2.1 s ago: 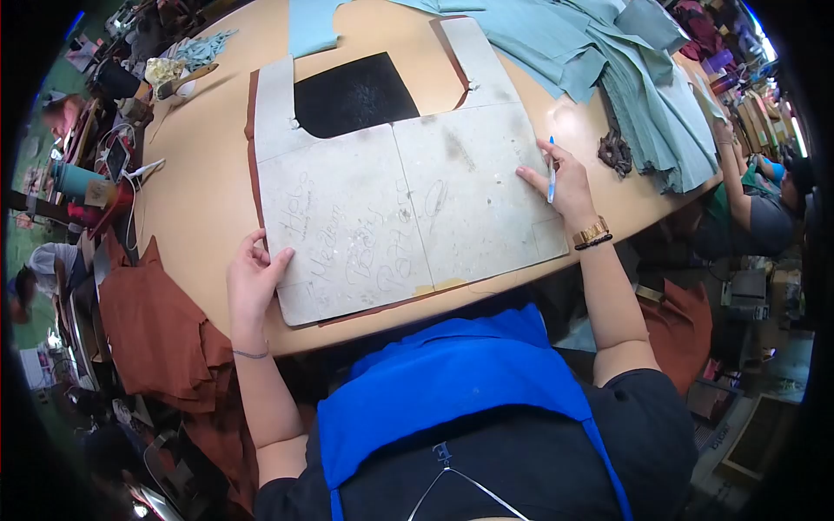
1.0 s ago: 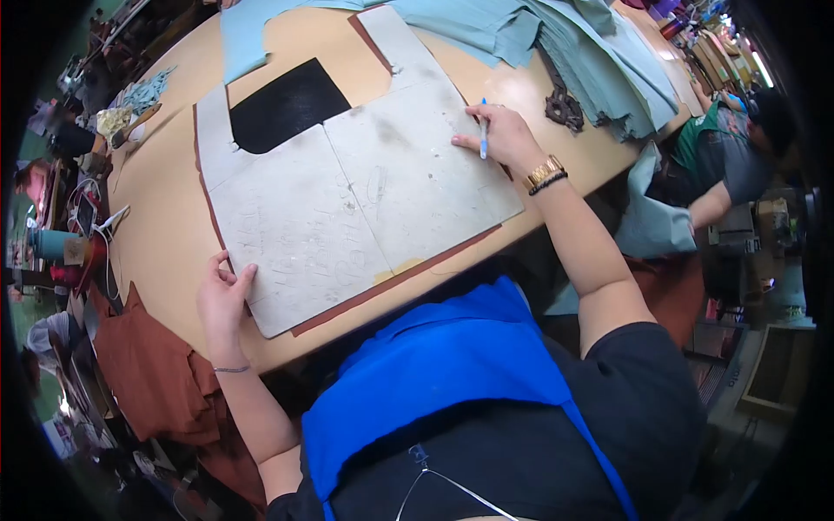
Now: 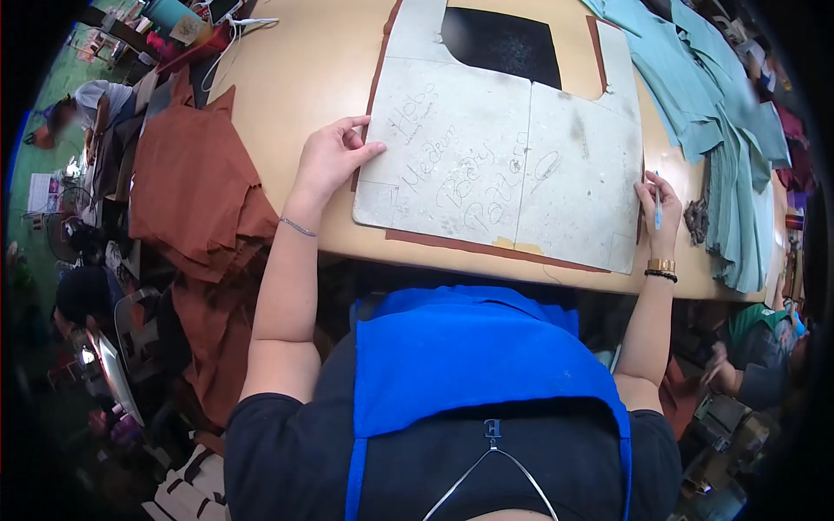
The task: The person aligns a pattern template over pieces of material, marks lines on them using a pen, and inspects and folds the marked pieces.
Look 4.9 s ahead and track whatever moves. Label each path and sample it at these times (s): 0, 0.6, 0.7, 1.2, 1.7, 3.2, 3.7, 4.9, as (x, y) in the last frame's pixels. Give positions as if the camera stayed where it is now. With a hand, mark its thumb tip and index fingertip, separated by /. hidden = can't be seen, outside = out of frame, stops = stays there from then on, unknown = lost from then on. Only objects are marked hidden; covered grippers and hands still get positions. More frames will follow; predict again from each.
blue ballpoint pen: (657, 202) (676, 201) (684, 200) (610, 104) (575, 90) (484, 38) (533, 36) (644, 107)
left hand: (379, 148)/(368, 123) (393, 133)/(378, 104) (405, 117)/(394, 88) (511, 109)/(513, 75) (512, 112)/(513, 79) (483, 122)/(462, 66) (458, 75)/(449, 57) (448, 64)/(447, 55)
right hand: (638, 185)/(645, 173) (672, 175)/(669, 168) (685, 169)/(668, 156) (587, 95)/(585, 89) (551, 86)/(555, 90) (455, 43)/(457, 44) (507, 29)/(504, 29) (620, 95)/(620, 98)

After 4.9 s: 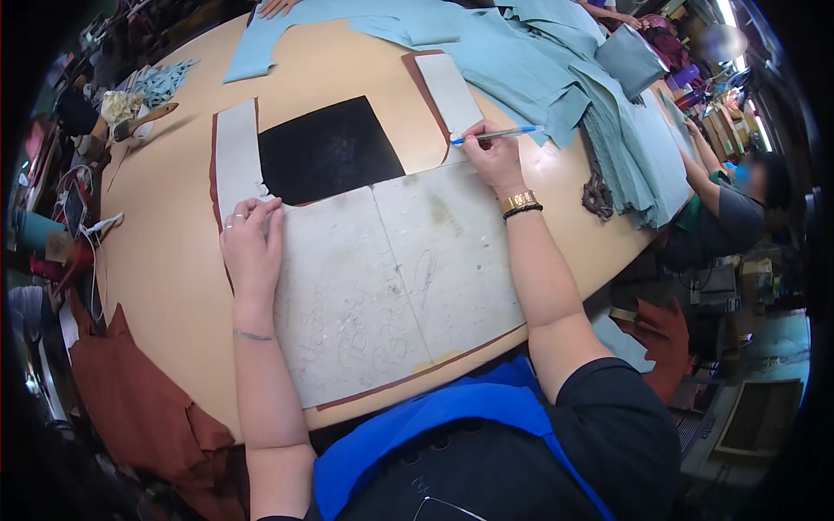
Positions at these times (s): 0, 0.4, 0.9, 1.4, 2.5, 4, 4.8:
grey cardboard pattern template: (394, 264) (394, 264) (394, 264) (390, 277) (382, 272) (399, 265) (558, 122)
blue ballpoint pen: (495, 134) (451, 119) (299, 164) (314, 144) (298, 165) (558, 236) (520, 231)
rust-brown fabric panel: (417, 375) (417, 375) (417, 375) (417, 375) (417, 375) (417, 375) (384, 275)
left hand: (279, 215)/(276, 203) (265, 211)/(229, 191) (265, 212)/(224, 186) (181, 241)/(237, 235) (183, 240)/(241, 240) (255, 221)/(215, 217) (247, 255)/(240, 258)
right hand: (466, 137)/(467, 139) (415, 119)/(412, 120) (273, 188)/(277, 185) (283, 162)/(285, 162) (270, 189)/(275, 188) (531, 221)/(534, 201) (657, 194)/(662, 189)

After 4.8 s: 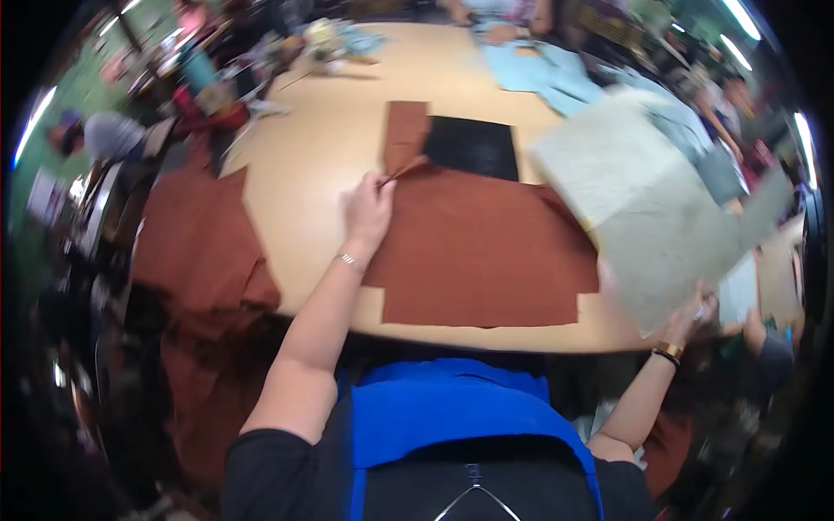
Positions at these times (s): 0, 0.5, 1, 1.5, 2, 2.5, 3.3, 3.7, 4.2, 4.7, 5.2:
blue ballpoint pen: (587, 264) (569, 252) (569, 251) (567, 254) (570, 253) (542, 258) (541, 249) (635, 261) (608, 59) (603, 190) (575, 293)
rust-brown fabric panel: (480, 247) (178, 304) (205, 389) stops
rust-brown fabric panel: hidden hidden (205, 246) (194, 229) (367, 182) (417, 184) (422, 179) (464, 254) (473, 73) (473, 118) (468, 204)
left hand: (392, 182)/(383, 183) (122, 370)/(122, 366) (166, 393)/(149, 396) (212, 251)/(215, 254) (469, 191)/(477, 169) (246, 249)/(223, 227) (392, 236)/(389, 229) (344, 263)/(344, 253) (368, 6)/(367, 5) (384, 161)/(387, 154) (375, 265)/(381, 257)
right hand: (702, 281)/(708, 282) (553, 240)/(562, 218) (553, 242)/(561, 221) (550, 243)/(559, 224) (554, 242)/(564, 221) (519, 269)/(527, 235) (520, 241)/(529, 234) (608, 240)/(608, 234) (592, 38)/(592, 33) (587, 178)/(586, 170) (564, 283)/(565, 277)

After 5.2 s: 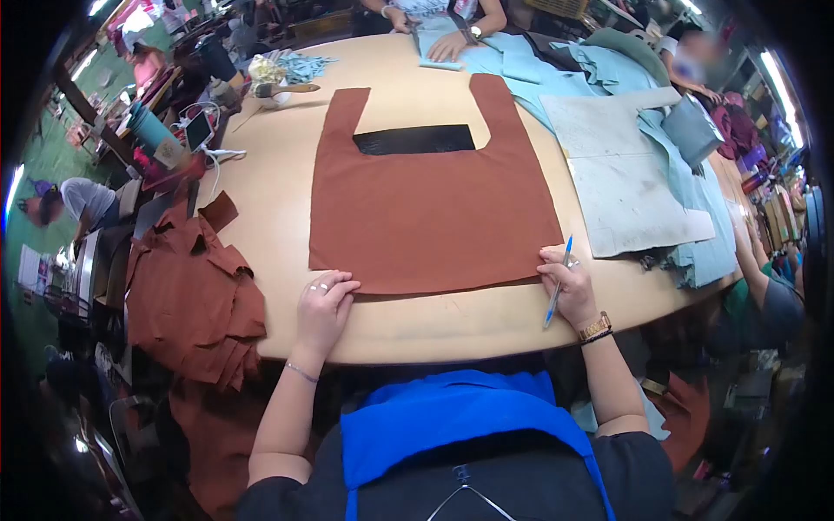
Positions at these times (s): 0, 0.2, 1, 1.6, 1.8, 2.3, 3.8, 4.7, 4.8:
grey cardboard pattern template: (619, 176) (619, 176) (617, 171) (631, 95) (525, 135) (442, 236) (441, 253) stops
blue ballpoint pen: (558, 283) (563, 297) hidden hidden (714, 152) (589, 228) (569, 240) (578, 241) (576, 241)
rust-brown fabric panel: (430, 215) (433, 231) (365, 121) stops
left hand: (350, 294)/(354, 285) (352, 309)/(356, 299) (368, 344)/(358, 334) (365, 263)/(366, 254) (369, 195)/(414, 188) (329, 248)/(312, 223) (332, 259)/(313, 235) stops
right hand: (546, 274)/(545, 269) (548, 294)/(549, 288) (651, 227)/(648, 234) (717, 108)/(699, 95) (662, 100)/(628, 86) (562, 215)/(561, 203) (546, 245)/(559, 224) (557, 241)/(562, 226) (557, 242)/(561, 226)

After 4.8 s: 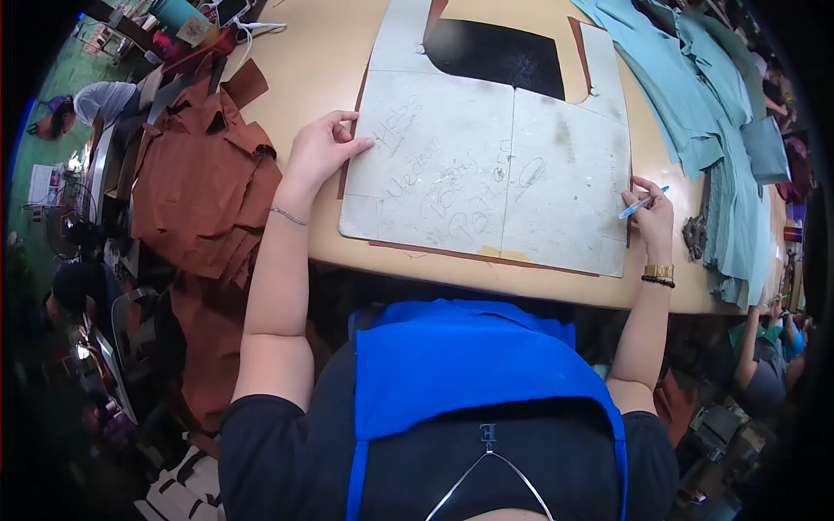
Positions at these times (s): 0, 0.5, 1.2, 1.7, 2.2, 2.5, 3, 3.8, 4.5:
blue ballpoint pen: (642, 202) (646, 152) (559, 96) (556, 96) (487, 42) (464, 47) (483, 41) (631, 108) (632, 109)
left hand: (368, 144)/(354, 122) (481, 108)/(478, 80) (496, 115)/(498, 85) (457, 115)/(448, 86) (458, 119)/(442, 79) (459, 117)/(437, 73) (459, 119)/(439, 75) (460, 117)/(444, 79) unknown
right hand: (623, 194)/(631, 180) (645, 129)/(620, 123) (532, 90)/(535, 93) (530, 89)/(532, 89) (451, 44)/(453, 44) (436, 52)/(438, 53) (449, 38)/(449, 39) (606, 96)/(607, 101) (609, 99)/(609, 103)

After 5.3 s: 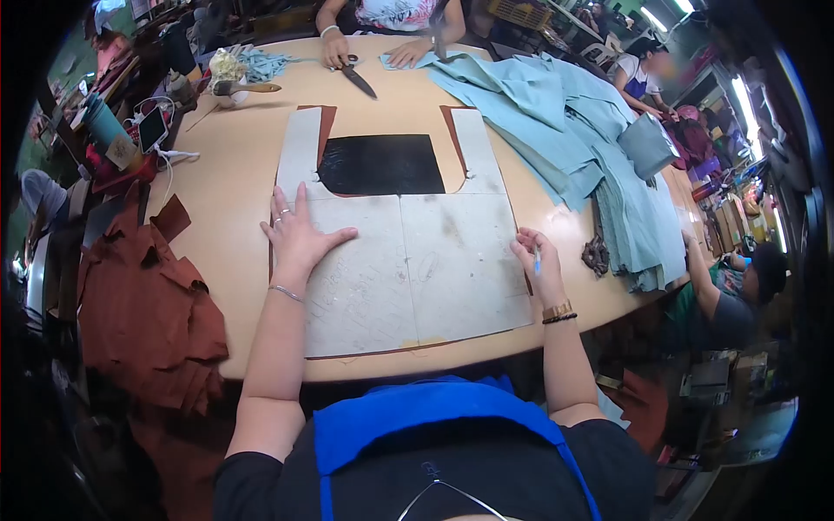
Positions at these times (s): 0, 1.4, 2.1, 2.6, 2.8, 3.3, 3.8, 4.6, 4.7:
blue ballpoint pen: (537, 260) (515, 252) (514, 231) (509, 235) (509, 235) (517, 235) (419, 315) (475, 297) (511, 288)
rust-brown fabric panel: (326, 128) (375, 263) (201, 474) (188, 477) stops
rust-brown fabric panel: (150, 306) (150, 306) (150, 306) (138, 309) (136, 319) (355, 277) (355, 277) (376, 267) (411, 267)
left hand: (354, 235)/(297, 186) (260, 218)/(254, 211) outside (172, 322)/(167, 321) (206, 253)/(209, 255) (476, 512)/(508, 429) unknown
right hand: (514, 244)/(521, 231) (517, 211)/(504, 206) (496, 219)/(500, 206) (494, 222)/(498, 207) (494, 223)/(500, 208) (502, 218)/(507, 205) (396, 325)/(398, 294) (459, 285)/(459, 277) (488, 272)/(492, 268)

